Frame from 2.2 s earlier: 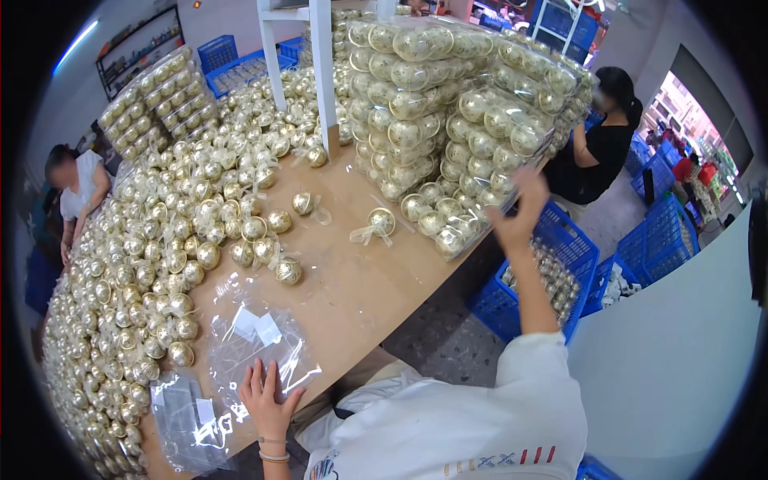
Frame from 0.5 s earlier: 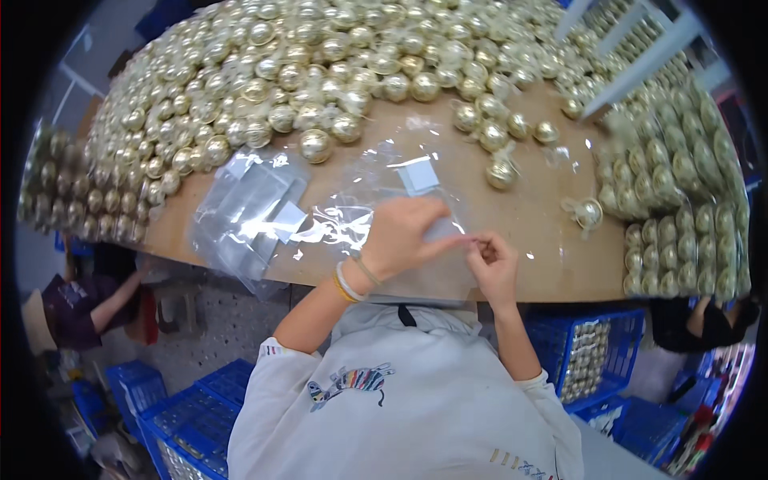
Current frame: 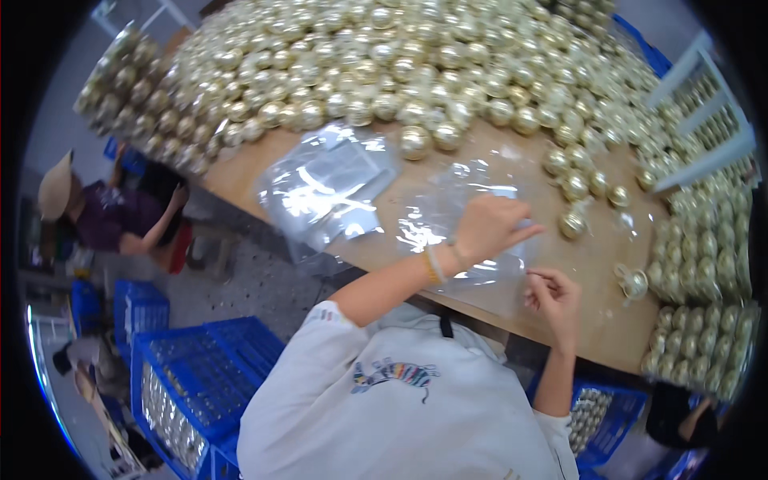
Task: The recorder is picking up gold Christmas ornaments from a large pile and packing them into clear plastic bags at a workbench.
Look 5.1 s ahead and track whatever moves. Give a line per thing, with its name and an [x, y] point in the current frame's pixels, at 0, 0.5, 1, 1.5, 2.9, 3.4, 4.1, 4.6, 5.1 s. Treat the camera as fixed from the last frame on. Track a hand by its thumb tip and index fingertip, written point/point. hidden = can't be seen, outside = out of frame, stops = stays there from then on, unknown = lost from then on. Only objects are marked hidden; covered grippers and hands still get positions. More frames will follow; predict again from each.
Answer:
clear plastic box with label: [480, 246] [470, 260] [460, 277] [502, 272] [503, 253] [505, 273] [496, 270] [485, 260] [470, 267]
gold ball ornament: [572, 224] [572, 224] [572, 224] [572, 224] [572, 224] [572, 224] [572, 224] [572, 224] [580, 270]
left hand: [540, 234]/[519, 223] [410, 305]/[436, 234] [409, 221]/[396, 166] [536, 298]/[532, 280] [459, 253]/[452, 177] [458, 303]/[452, 277] [493, 257]/[490, 256] [468, 294]/[479, 268] [427, 248]/[421, 204]
right hand: [525, 282]/[526, 276] [522, 274]/[525, 257] [538, 294]/[514, 284] [501, 291]/[490, 273] [501, 272]/[581, 226] [528, 313]/[533, 309] [517, 289]/[522, 281] [531, 307]/[558, 260] [567, 276]/[590, 254]

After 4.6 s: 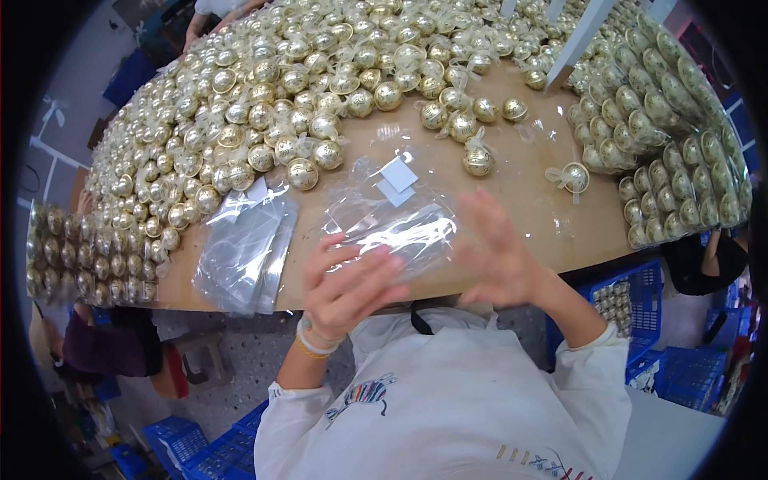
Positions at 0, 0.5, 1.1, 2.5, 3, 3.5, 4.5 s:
clear plastic box with label: [396, 246] [401, 256] [405, 266] [412, 261] [405, 254] stops
gold ball ornament: [478, 161] [514, 200] [454, 276] [361, 248] hidden hidden hidden
gold ball ornament: [462, 126] [462, 126] [462, 126] [485, 222] [396, 267] hidden hidden
left hand: [400, 283]/[391, 257] [354, 259]/[326, 225] [369, 295]/[368, 231] [374, 302]/[374, 239] [387, 299]/[378, 238] [403, 299]/[393, 246] [412, 304]/[405, 246]
right hand: [465, 265]/[465, 208] [507, 211]/[517, 179] [462, 277]/[443, 260] [479, 246]/[486, 208] [407, 278]/[391, 254] [435, 144]/[433, 134] [415, 249]/[411, 221]

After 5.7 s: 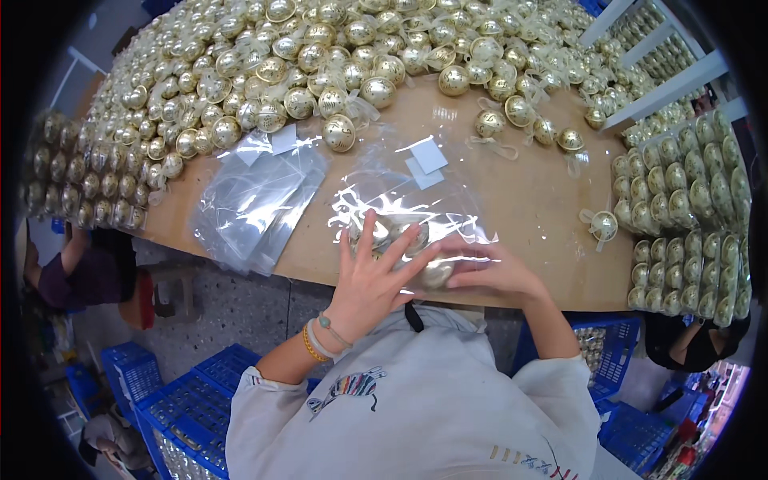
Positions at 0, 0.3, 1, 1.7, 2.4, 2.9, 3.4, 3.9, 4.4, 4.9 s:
clear plastic box with label: [414, 252] [412, 247] [396, 215] [405, 237] [413, 243] [421, 245] [416, 230] [425, 231] [423, 234] [435, 211]
gold ball ornament: [432, 275] [408, 268] hidden hidden hidden hidden hidden hidden hidden hidden
gold ball ornament: hidden hidden hidden hidden [563, 177] [510, 229] [436, 220] [439, 220] [438, 225] hidden
gold ball ornament: hidden hidden hidden hidden hidden [566, 147] [566, 147] [574, 155] [543, 222] [471, 215]
left hand: [414, 300]/[436, 248] [415, 299]/[443, 257] [378, 266]/[397, 249] [394, 277]/[412, 256] [410, 261]/[429, 240] [412, 262]/[427, 239] [415, 272]/[443, 238] [428, 279]/[447, 233] [427, 281]/[447, 234] [449, 259]/[430, 177]
right hand: [451, 285]/[443, 253] [435, 283]/[424, 262] [586, 64]/[599, 76] [533, 77]/[536, 74] [545, 190]/[561, 162] [494, 244]/[517, 217] [460, 247]/[459, 209] [555, 172]/[580, 149] [529, 239]/[547, 209] [473, 266]/[498, 206]

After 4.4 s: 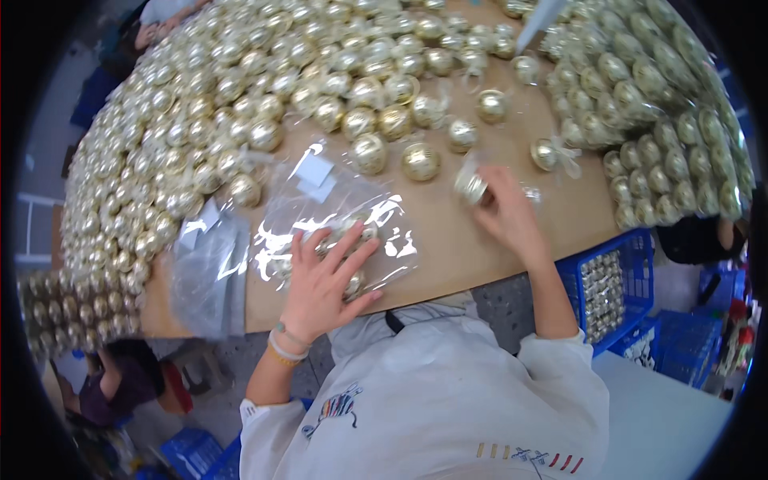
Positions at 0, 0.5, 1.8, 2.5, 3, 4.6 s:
clear plastic box with label: [350, 252] [331, 237] [373, 236] [360, 247] [377, 242] [608, 203]
clear plastic box with label: [318, 198] [318, 198] [318, 198] [318, 198] [318, 198] [376, 276]
gold ball ornament: [473, 187] [353, 231] hidden hidden hidden hidden
left hand: [375, 293]/[373, 243] [381, 267]/[316, 205] [355, 262]/[334, 237] [357, 214]/[348, 214] [363, 219]/[352, 216] [377, 269]/[347, 265]
right hand: [474, 206]/[480, 167] [407, 266]/[408, 195] [411, 256]/[422, 223] [390, 230]/[380, 219] [397, 228]/[389, 212] [408, 266]/[392, 265]

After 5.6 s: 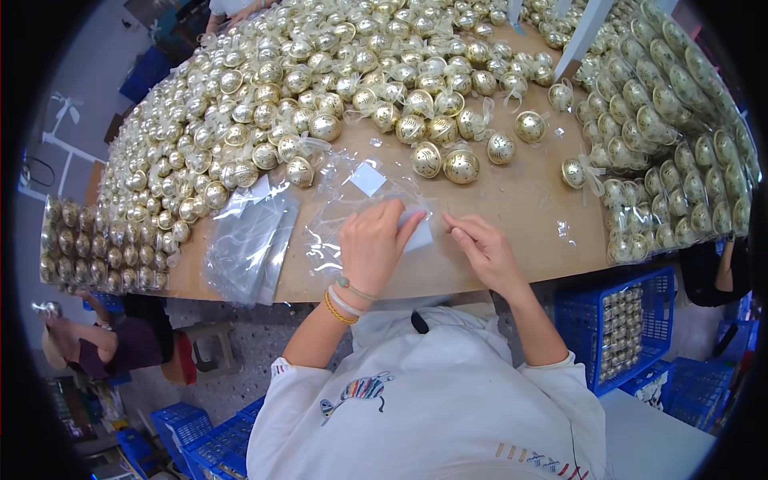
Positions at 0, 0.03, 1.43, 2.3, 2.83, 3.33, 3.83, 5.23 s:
clear plastic box with label: [414, 250] [414, 250] [382, 234] [369, 258] [415, 207] [389, 240] [390, 246] [379, 232]
left hand: [422, 217]/[397, 225] [418, 214]/[394, 222] [386, 220]/[374, 188] [356, 303]/[356, 236] [356, 276]/[366, 217] [361, 271]/[355, 253] [382, 237]/[376, 235] [306, 245]/[286, 227]
right hand: [453, 245]/[448, 229] [450, 248]/[446, 230] [460, 207]/[454, 205] [435, 244]/[454, 175] [464, 170]/[483, 132] [439, 258]/[436, 242] [414, 248]/[401, 230] [469, 174]/[486, 150]

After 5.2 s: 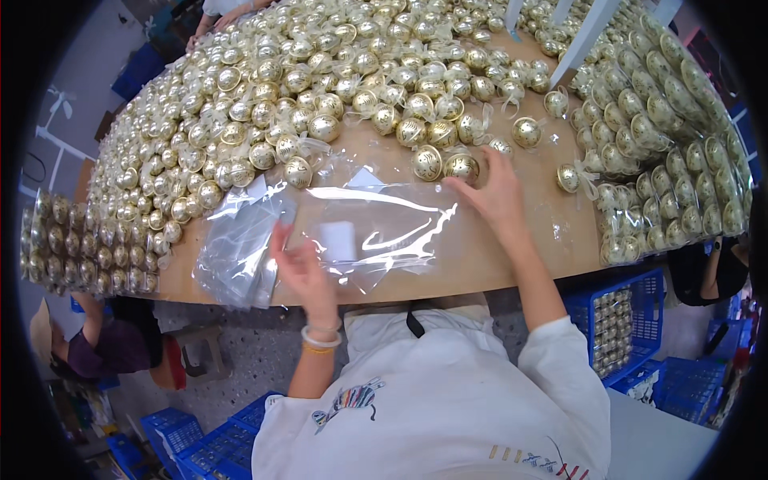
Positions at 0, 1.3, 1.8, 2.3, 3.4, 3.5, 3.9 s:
clear plastic box with label: [378, 234] [414, 273] [407, 259] [412, 260] [401, 257] [402, 256] [413, 261]
gold ball ornament: [462, 169] [389, 265] [369, 255] [364, 252] hidden hidden hidden
gold ball ornament: [427, 163] [427, 163] [427, 163] [471, 246] [354, 243] stops
gold ball ornament: hidden hidden hidden hidden [414, 98] [465, 100] [393, 270]
left hand: [306, 247]/[284, 228] [384, 310]/[376, 247] [392, 300]/[385, 248] [388, 298]/[375, 241] [405, 299]/[396, 248] [406, 298]/[397, 246] [400, 302]/[401, 253]
right hand: [467, 177]/[484, 154] [404, 277]/[385, 249] [445, 162]/[468, 179] [468, 256]/[470, 222] [434, 108]/[419, 85] [465, 128]/[467, 94] [421, 277]/[411, 253]

